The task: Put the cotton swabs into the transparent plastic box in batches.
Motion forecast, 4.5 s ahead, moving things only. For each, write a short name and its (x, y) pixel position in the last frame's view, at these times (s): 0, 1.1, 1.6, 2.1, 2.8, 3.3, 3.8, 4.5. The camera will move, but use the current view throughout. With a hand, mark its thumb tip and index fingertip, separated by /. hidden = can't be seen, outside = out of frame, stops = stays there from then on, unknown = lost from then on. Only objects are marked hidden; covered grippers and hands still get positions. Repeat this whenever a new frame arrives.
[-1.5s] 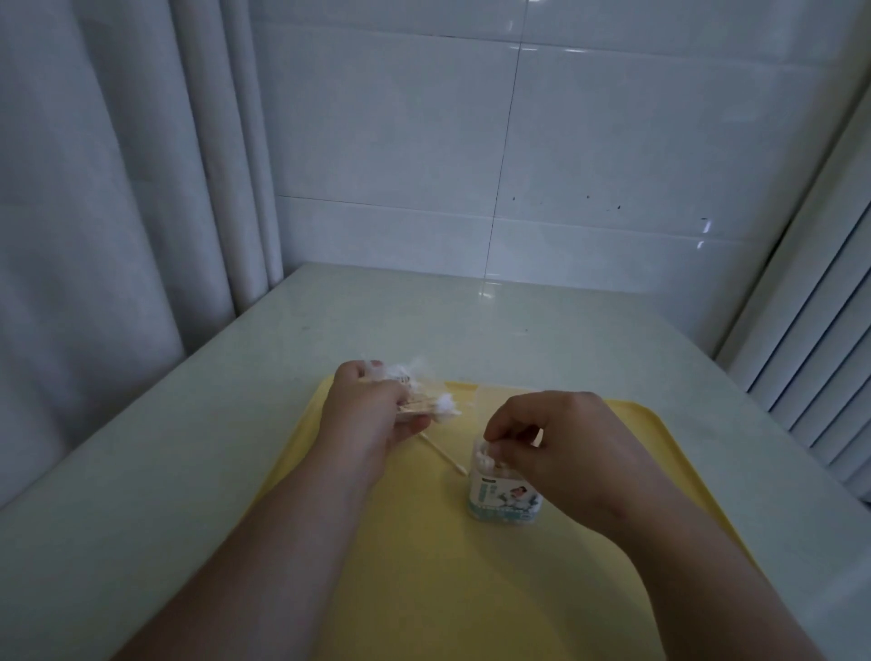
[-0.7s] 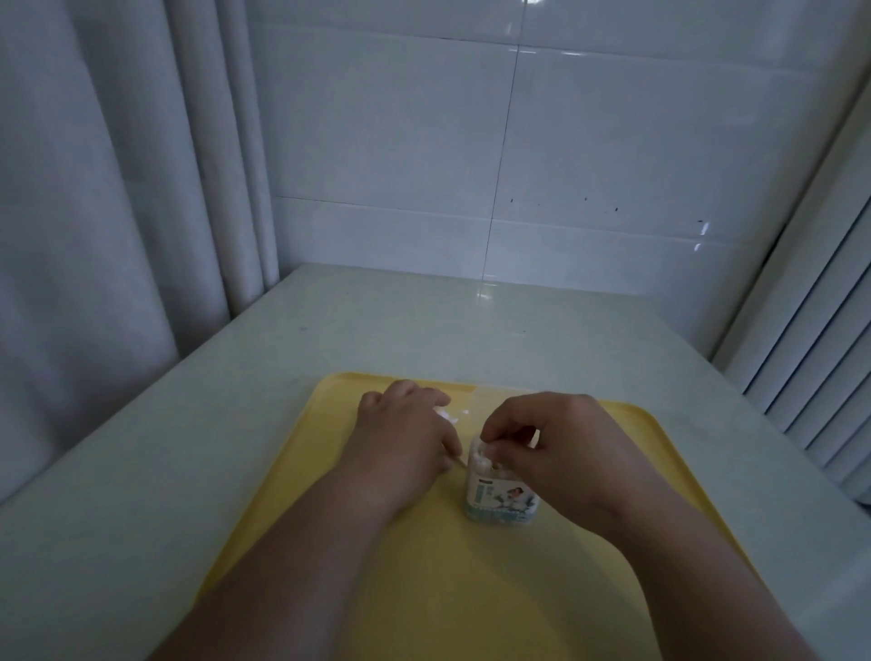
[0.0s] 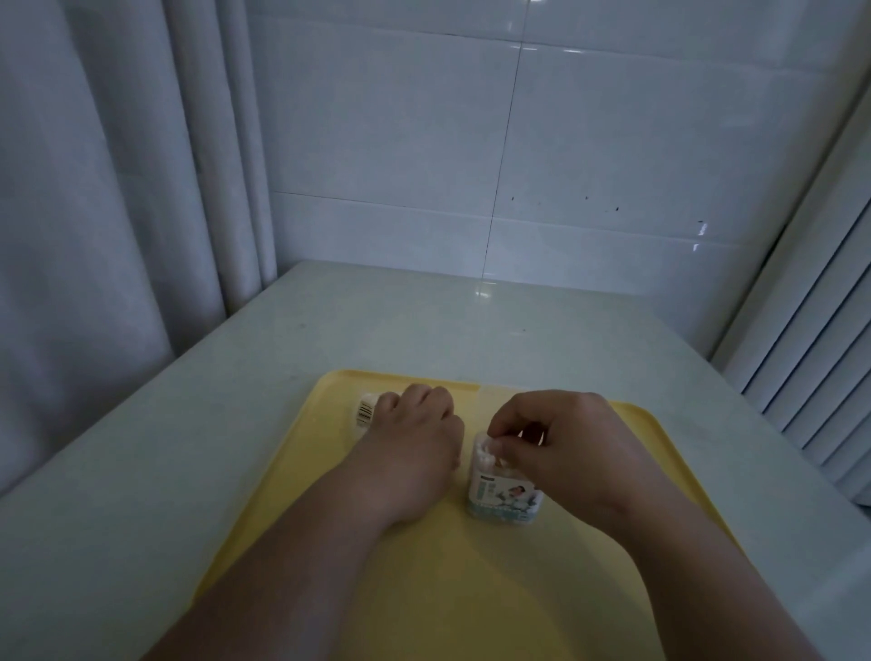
clear plastic swab bag: (367, 413) (367, 413) (422, 422) (409, 360) (469, 370) (471, 367) (464, 371) (473, 376)
single cotton swab: hidden (533, 397) (530, 445) hidden hidden hidden hidden hidden
left hand: (456, 438)/(457, 433) (452, 372)/(455, 356) (403, 414)/(405, 387) (378, 358)/(365, 315) (447, 359)/(435, 302) (479, 380)/(465, 347) (473, 388)/(466, 346) (481, 403)/(485, 352)
right hand: (495, 439)/(489, 439) (556, 366)/(556, 381) (528, 416)/(528, 429) (524, 419)/(507, 425) (518, 375)/(509, 361) (519, 376)/(512, 363) (504, 391)/(483, 383) (511, 383)/(491, 381)

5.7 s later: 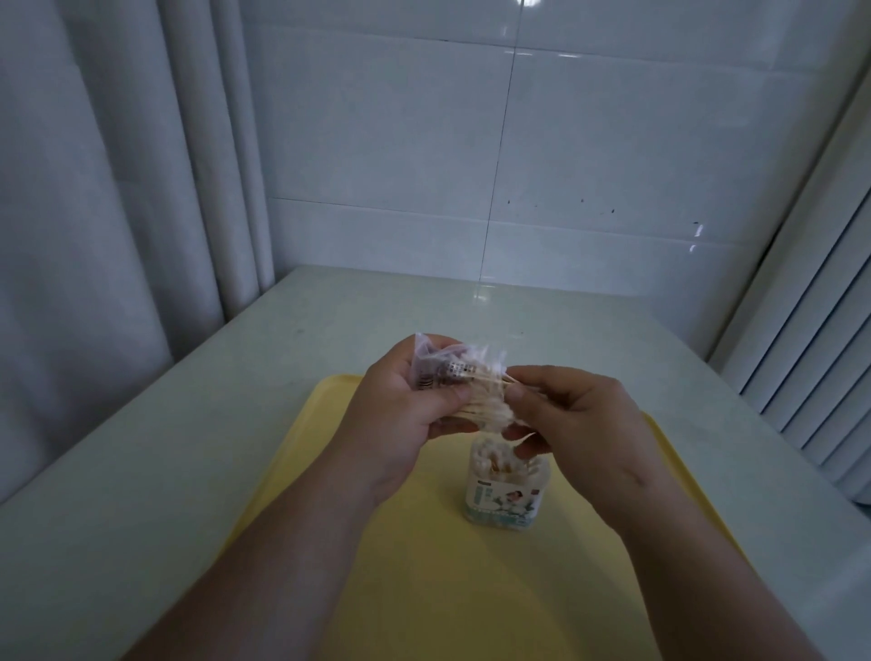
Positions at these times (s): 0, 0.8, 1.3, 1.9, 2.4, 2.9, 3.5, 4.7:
clear plastic swab bag: (460, 376) (460, 375) (454, 368) (434, 358) (433, 357) (434, 358) (427, 352) (412, 348)
transparent plastic box with label: (506, 493) (506, 493) (506, 493) (506, 493) (506, 493) (505, 493) (486, 494) (481, 494)
bunch of cotton swabs: (498, 390) (499, 391) (525, 378) (560, 423) (559, 430) (534, 454) (509, 456) (503, 451)
left hand: (469, 389)/(470, 358) (470, 384)/(464, 359) (464, 383)/(460, 351) (443, 372)/(440, 339) (442, 371)/(439, 340) (445, 370)/(441, 341) (440, 367)/(434, 336) (422, 357)/(414, 337)
right hand: (506, 384)/(498, 370) (512, 386)/(498, 370) (534, 377)/(527, 355) (570, 406)/(560, 406) (579, 407)/(549, 414) (560, 443)/(522, 439) (526, 444)/(479, 433) (491, 416)/(481, 424)

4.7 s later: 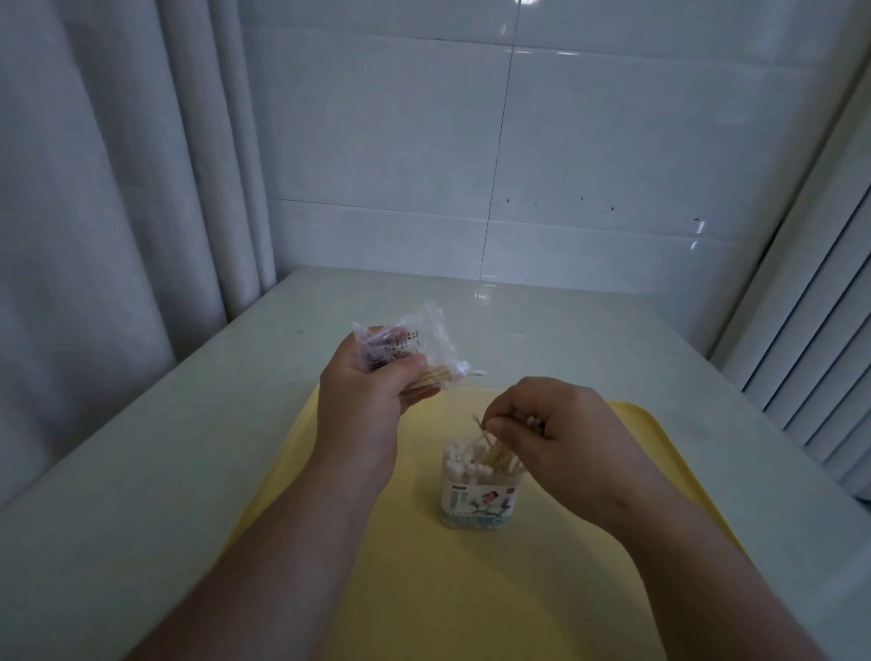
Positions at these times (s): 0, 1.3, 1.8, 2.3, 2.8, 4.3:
clear plastic swab bag: (410, 348) (409, 345) (408, 392) (402, 400) stops
transparent plastic box with label: (480, 493) (476, 495) (469, 494) (480, 499) (494, 481) (493, 475)
bunch of cotton swabs: (502, 450) (500, 443) (488, 460) (504, 462) (516, 441) (514, 433)
left hand: (421, 357)/(413, 337) (415, 356)/(408, 334) (399, 407)/(380, 372) (417, 396)/(407, 357) (499, 480)/(491, 417) (499, 483)/(476, 413)
right hand: (490, 416)/(480, 424) (484, 443)/(480, 438) (460, 421)/(488, 449) (470, 431)/(500, 455) (490, 395)/(514, 430) (499, 419)/(499, 429)

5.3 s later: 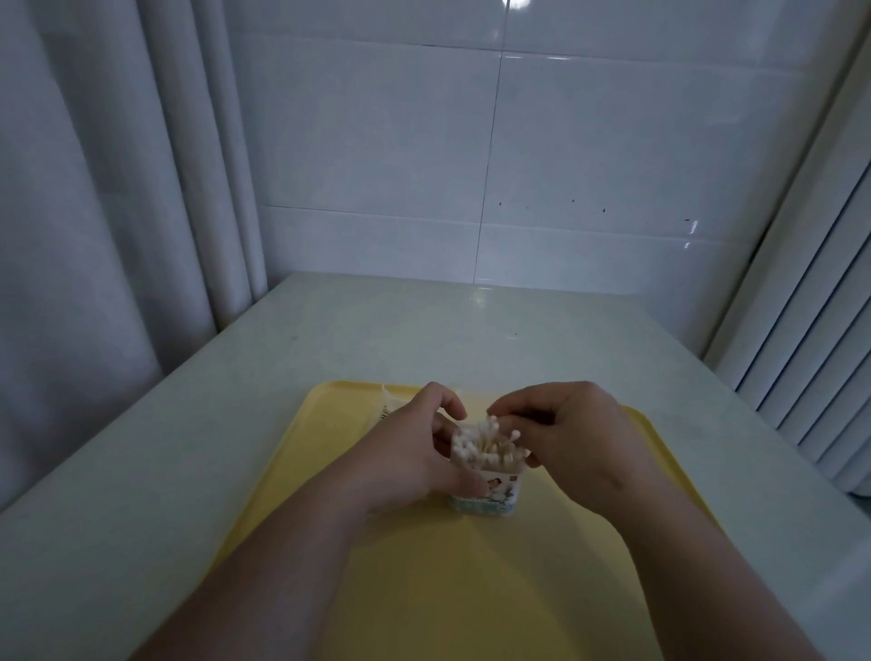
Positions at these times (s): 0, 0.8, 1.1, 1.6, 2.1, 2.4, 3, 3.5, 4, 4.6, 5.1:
clear plastic swab bag: (393, 405) (393, 405) (393, 405) (393, 405) (393, 405) (393, 405) (393, 405) (393, 405) (393, 405) (393, 405) (410, 421)
left hand: (492, 490)/(468, 420) (490, 491)/(466, 420) (489, 489)/(467, 420) (488, 492)/(465, 420) (491, 491)/(467, 420) (491, 492)/(466, 421) (497, 493)/(469, 420) (496, 492)/(466, 419) (492, 490)/(465, 420) (469, 474)/(475, 389) (402, 421)/(369, 419)
right hand: (503, 419)/(484, 413) (485, 432)/(482, 436) (487, 424)/(482, 425) (482, 420)/(488, 428) (489, 437)/(475, 440) (504, 405)/(497, 404) (493, 447)/(493, 443) (508, 421)/(509, 426) (494, 441)/(493, 445) (506, 400)/(505, 426) (503, 385)/(499, 418)

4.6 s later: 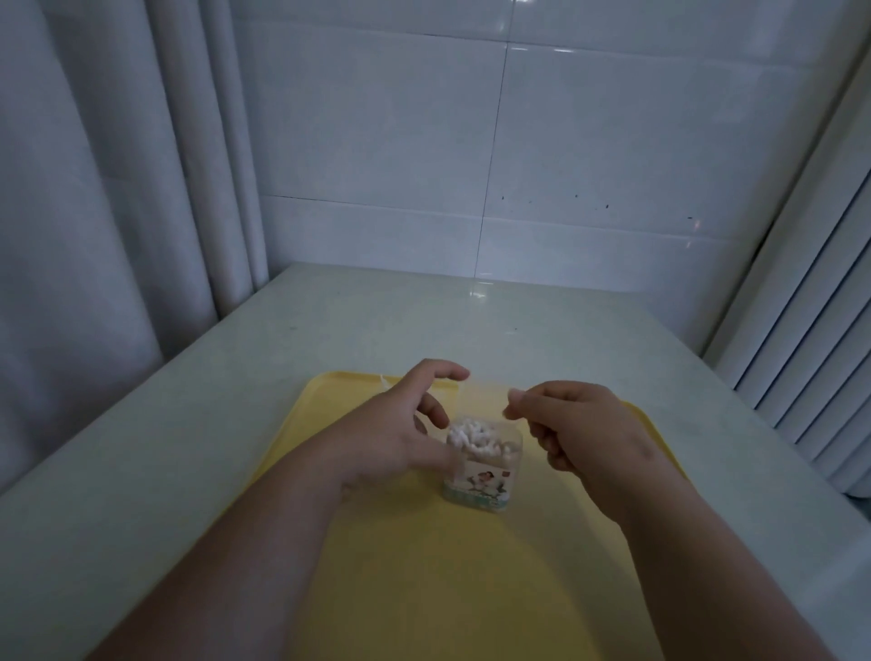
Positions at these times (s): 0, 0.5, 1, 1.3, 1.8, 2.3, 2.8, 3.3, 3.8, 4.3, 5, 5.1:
clear plastic swab bag: (389, 387) (411, 411) (393, 344) (408, 331) (454, 359) (461, 364) (474, 357) (408, 373) (377, 395) stops
small bunch of cotton swabs: hidden hidden (401, 369) (423, 357) (464, 387) (464, 394) (504, 379) (525, 356) (521, 373) (530, 425) (512, 421) (508, 417)
left hand: (469, 465)/(476, 380) (402, 412)/(369, 409) (368, 347)/(364, 358) (390, 339)/(381, 350) (436, 362)/(422, 370) (444, 367)/(429, 373) (443, 365)/(448, 367) (393, 385)/(375, 383) (431, 388)/(427, 373) (491, 455)/(491, 407) (487, 454)/(476, 411) (487, 455)/(477, 412)
right hand: (507, 391)/(506, 418) (505, 376)/(499, 409) (504, 371)/(498, 409) (510, 367)/(508, 355) (504, 371)/(483, 370) (490, 383)/(479, 396) (514, 372)/(501, 358) (551, 358)/(537, 349) (549, 376)/(529, 358) (559, 414)/(535, 420) (538, 405)/(505, 410) (540, 403)/(508, 404)

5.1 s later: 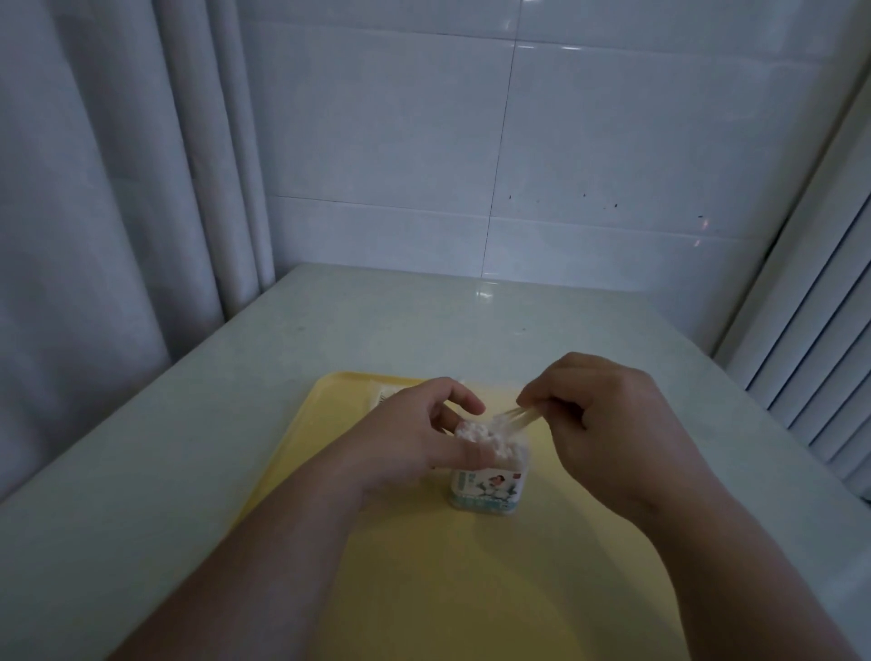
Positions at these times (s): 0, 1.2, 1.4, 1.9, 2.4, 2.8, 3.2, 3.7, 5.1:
small bunch of cotton swabs: (519, 418) (525, 432) (514, 443) (512, 442) (522, 435) (529, 427) (519, 433) (522, 427) (512, 433)
right hand: (551, 404)/(518, 405) (552, 407)/(515, 415) (537, 418)/(500, 422) (522, 426)/(497, 426) (517, 407)/(512, 412) (514, 416)/(505, 418) (512, 402)/(505, 420) (532, 393)/(517, 410) (511, 408)/(512, 415)

